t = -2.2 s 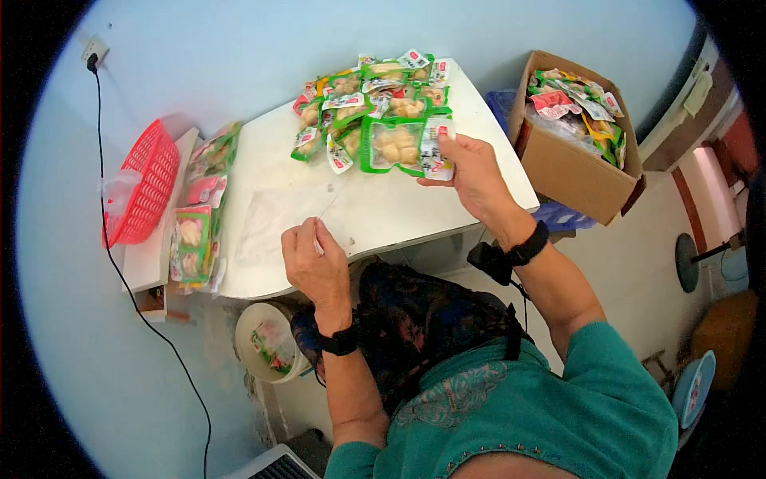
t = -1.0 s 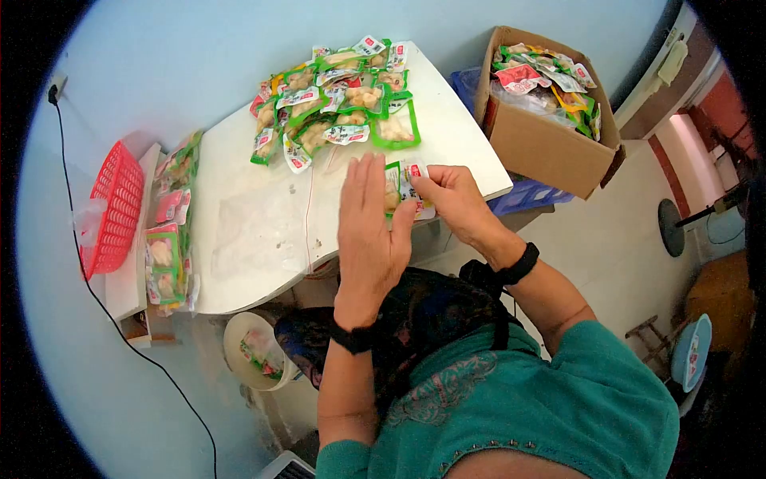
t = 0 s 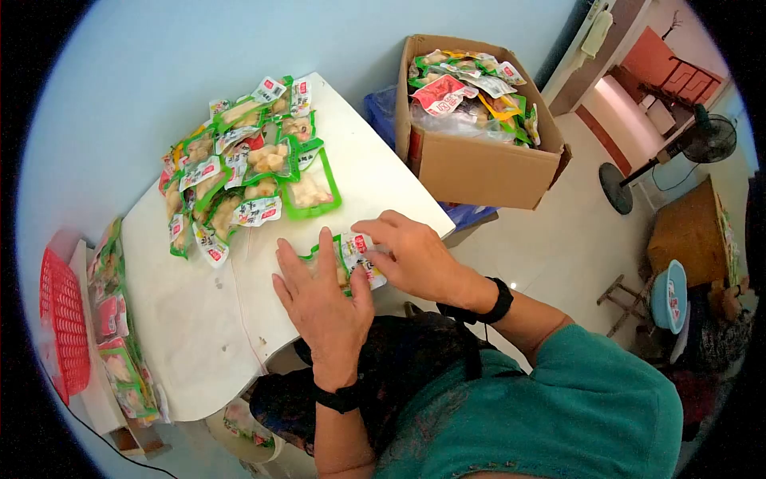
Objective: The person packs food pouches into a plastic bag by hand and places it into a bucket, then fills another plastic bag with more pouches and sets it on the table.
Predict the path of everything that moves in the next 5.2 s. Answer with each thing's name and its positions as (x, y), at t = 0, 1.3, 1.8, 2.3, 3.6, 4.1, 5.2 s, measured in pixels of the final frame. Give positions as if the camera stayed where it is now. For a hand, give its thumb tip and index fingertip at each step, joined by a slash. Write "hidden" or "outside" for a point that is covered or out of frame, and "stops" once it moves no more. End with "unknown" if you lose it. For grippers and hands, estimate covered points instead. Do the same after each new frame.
clear zip plastic bag: (209, 326) (204, 322) (217, 332) (230, 351) (218, 351) (218, 352) (208, 379)
green pouch of pale chunks: (342, 263) (327, 275) (295, 329) (250, 340) (247, 366) (224, 347) (197, 348)
left hand: (355, 271)/(325, 232) (244, 330)/(234, 326) (254, 352)/(247, 350) (265, 348)/(256, 345) (243, 348)/(231, 340) (270, 354)/(262, 344) (252, 379)/(239, 370)
right hand: (377, 254)/(363, 234) (347, 263)/(351, 249) (316, 314)/(301, 299) (287, 341)/(266, 322) (280, 360)/(262, 345) (257, 330)/(247, 335) (220, 341)/(221, 347)

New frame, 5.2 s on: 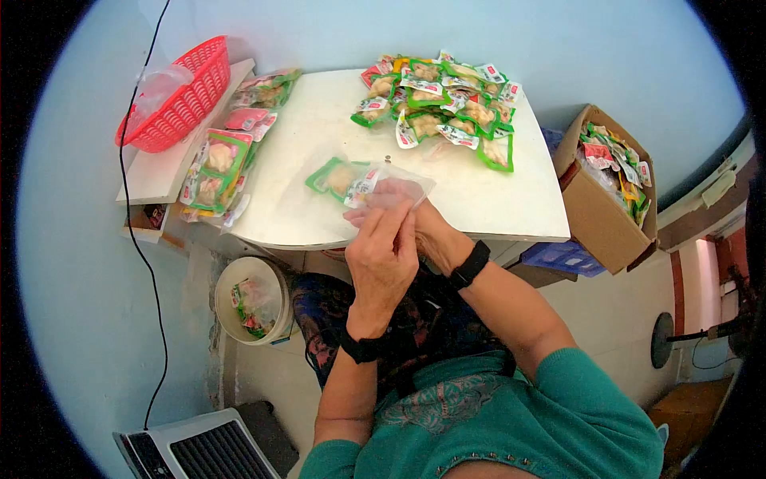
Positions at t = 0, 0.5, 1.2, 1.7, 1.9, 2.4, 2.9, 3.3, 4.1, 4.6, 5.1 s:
clear zip plastic bag: (353, 200) (358, 189) (358, 184) (365, 183) (361, 179) (375, 181) (388, 180) (384, 183) (376, 182) stops
green pouch of pale chunks: (345, 182) (352, 165) (355, 162) (361, 157) stops
light green pouch of pale strips: (497, 150) (497, 150) (497, 150) (497, 150) (497, 150) (497, 150) (496, 146) (488, 195) (500, 206) (471, 217) (406, 198)
left hand: (410, 217)/(409, 202) (397, 220)/(393, 212) (338, 218)/(333, 222) (342, 219)/(336, 222) (343, 219)/(337, 221) (343, 218)/(337, 220) (403, 217)/(384, 213) (416, 233)/(407, 215) (409, 221)/(406, 217) (409, 211)/(406, 210) (417, 208)/(414, 202)
right hand: (373, 190)/(367, 196) (362, 181)/(359, 184) (364, 180)/(364, 173) (369, 182)/(373, 170) (378, 192)/(374, 180) (417, 211)/(411, 208) (503, 176)/(501, 164) (503, 200)/(508, 195) (514, 186)/(513, 185) (501, 224)/(487, 204) (433, 213)/(422, 191)

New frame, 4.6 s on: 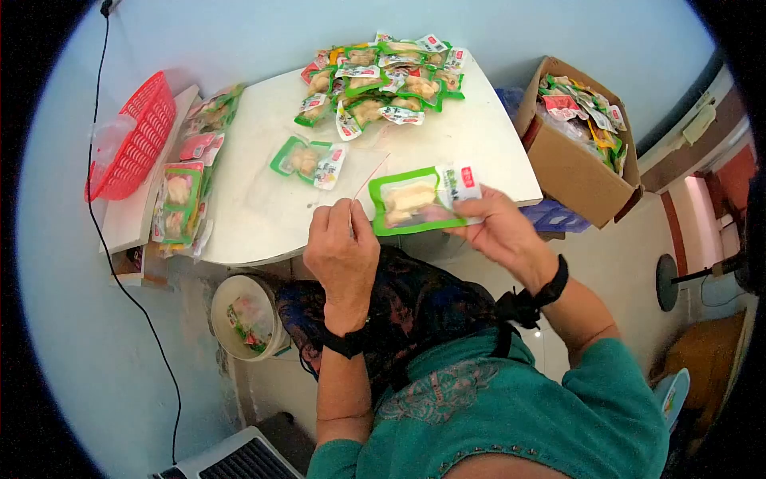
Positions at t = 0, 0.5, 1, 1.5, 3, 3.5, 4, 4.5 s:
light green pouch of pale strips: (423, 199) (348, 193) (306, 204) (286, 196) stops
left hand: (353, 206)/(349, 205) (359, 202)/(355, 196) (350, 201)/(345, 195) (357, 205)/(352, 196) (381, 223)/(353, 184) (390, 230)/(362, 174) (380, 223)/(364, 183) (348, 229)/(343, 199)
right hand: (454, 201)/(438, 181) (377, 204)/(363, 182) (346, 204)/(337, 207) (319, 193)/(312, 197) (499, 161)/(495, 155) (497, 159)/(495, 154) (495, 157)/(493, 153) (485, 168)/(485, 164)

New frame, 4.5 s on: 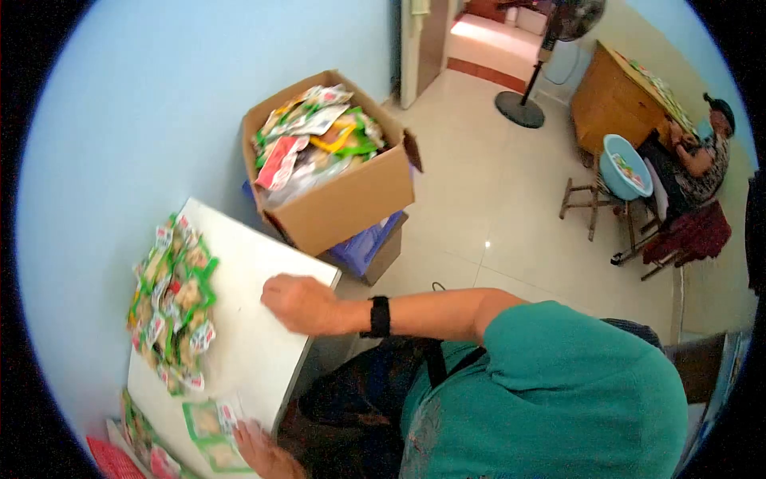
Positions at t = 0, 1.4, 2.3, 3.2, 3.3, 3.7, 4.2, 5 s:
clear zip plastic bag: (227, 431) (226, 444) (230, 443) (232, 445) (233, 442) (236, 441) (236, 446) (237, 447)
green pouch of pale chunks: (209, 418) (215, 430) (216, 432) (213, 431) (215, 431) (215, 430) (215, 433) (207, 434)
light green pouch of pale strips: (224, 455) (229, 465) (226, 470) (228, 470) (229, 468) (232, 465) (235, 471) outside
green pouch of pale chunks: (188, 356) (188, 356) hidden (246, 315) (263, 310) (277, 323) (275, 403) (237, 438)
left hand: (274, 436)/(248, 424) (249, 455)/(248, 450) (263, 456)/(250, 451) (253, 446)/(243, 445) (251, 442)/(241, 442) (249, 433)/(241, 432) (252, 433)/(238, 431) (259, 432)/(243, 428)
right hand: (279, 307)/(275, 303) (209, 374)/(206, 363) (190, 383)/(186, 385) (239, 290)/(243, 286) (267, 290)/(266, 284) (289, 312)/(278, 305) (283, 398)/(271, 395) (247, 427)/(240, 431)

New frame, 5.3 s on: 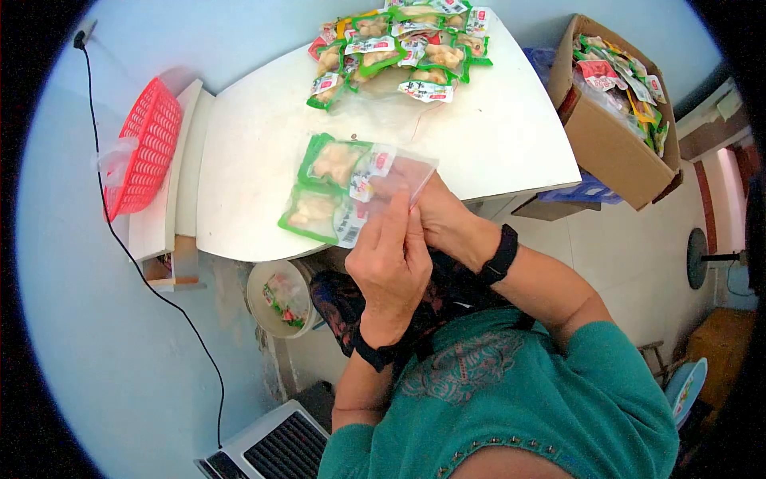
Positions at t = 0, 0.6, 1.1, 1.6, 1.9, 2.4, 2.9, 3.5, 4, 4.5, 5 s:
clear zip plastic bag: (357, 192) (351, 175) (352, 172) (347, 175) (352, 174) (353, 168) (337, 180) (341, 178) stops
light green pouch of pale strips: (320, 214) (320, 197) (319, 195) (317, 199) (320, 196) (320, 193) (308, 203) stops
green pouch of pale chunks: (345, 165) (331, 146) (336, 142) (334, 144) (337, 142) (336, 139) (323, 147) (326, 145) stops
left hand: (410, 210)/(402, 189) (391, 204)/(384, 185) (382, 202)/(375, 187) (377, 208)/(371, 193) (377, 208)/(371, 193) (378, 204)/(373, 190) (383, 213)/(377, 199) stops
right hand: (371, 175)/(359, 165) (346, 155)/(342, 156) (382, 192)/(368, 181) (493, 74)/(483, 72) (509, 45)/(501, 39) (461, 29)/(451, 17) (447, 31)/(445, 16) (400, 55)/(395, 31) (426, 67)/(416, 56) (381, 16)/(377, 16) outside

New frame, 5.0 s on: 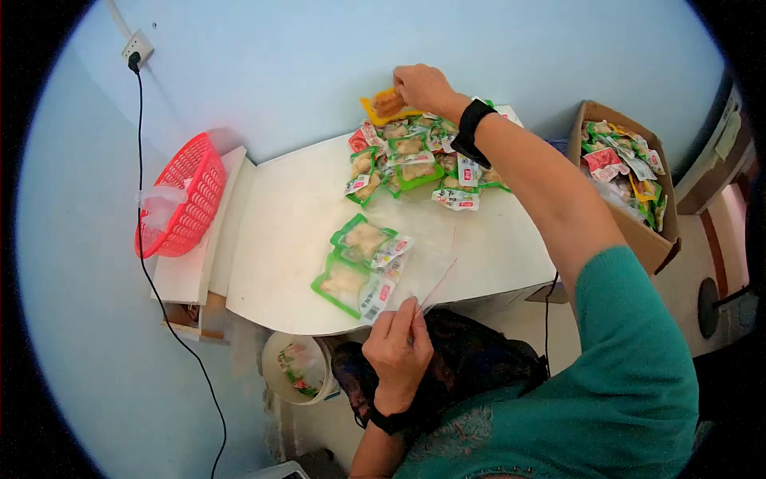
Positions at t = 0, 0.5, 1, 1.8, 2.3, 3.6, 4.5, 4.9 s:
clear zip plastic bag: (383, 273) (373, 283) (373, 290) (361, 295) (361, 290) (384, 283) (384, 281) (380, 276)
light green pouch of pale strips: (352, 289) (345, 297) (339, 297) (314, 302) hidden hidden hidden hidden
green pouch of pale chunks: (370, 242) (361, 259) (353, 263) (344, 270) (346, 270) (371, 249) stops
yellow food pouch: (393, 107) (487, 223) (424, 303) (360, 302) (346, 293) (336, 280) stops
left hand: (414, 310)/(411, 300) (404, 306)/(401, 298) (409, 311)/(403, 296) (416, 317)/(411, 303) (418, 319)/(414, 305) (370, 295)/(359, 268) (377, 296)/(361, 256) (388, 286)/(380, 258)
right hand: (402, 87)/(401, 85) (517, 203)/(513, 204) (448, 283)/(440, 280) (386, 306)/(364, 278) (367, 294)/(360, 279) (366, 277)/(365, 270) (386, 290)/(377, 256) (395, 294)/(389, 279)

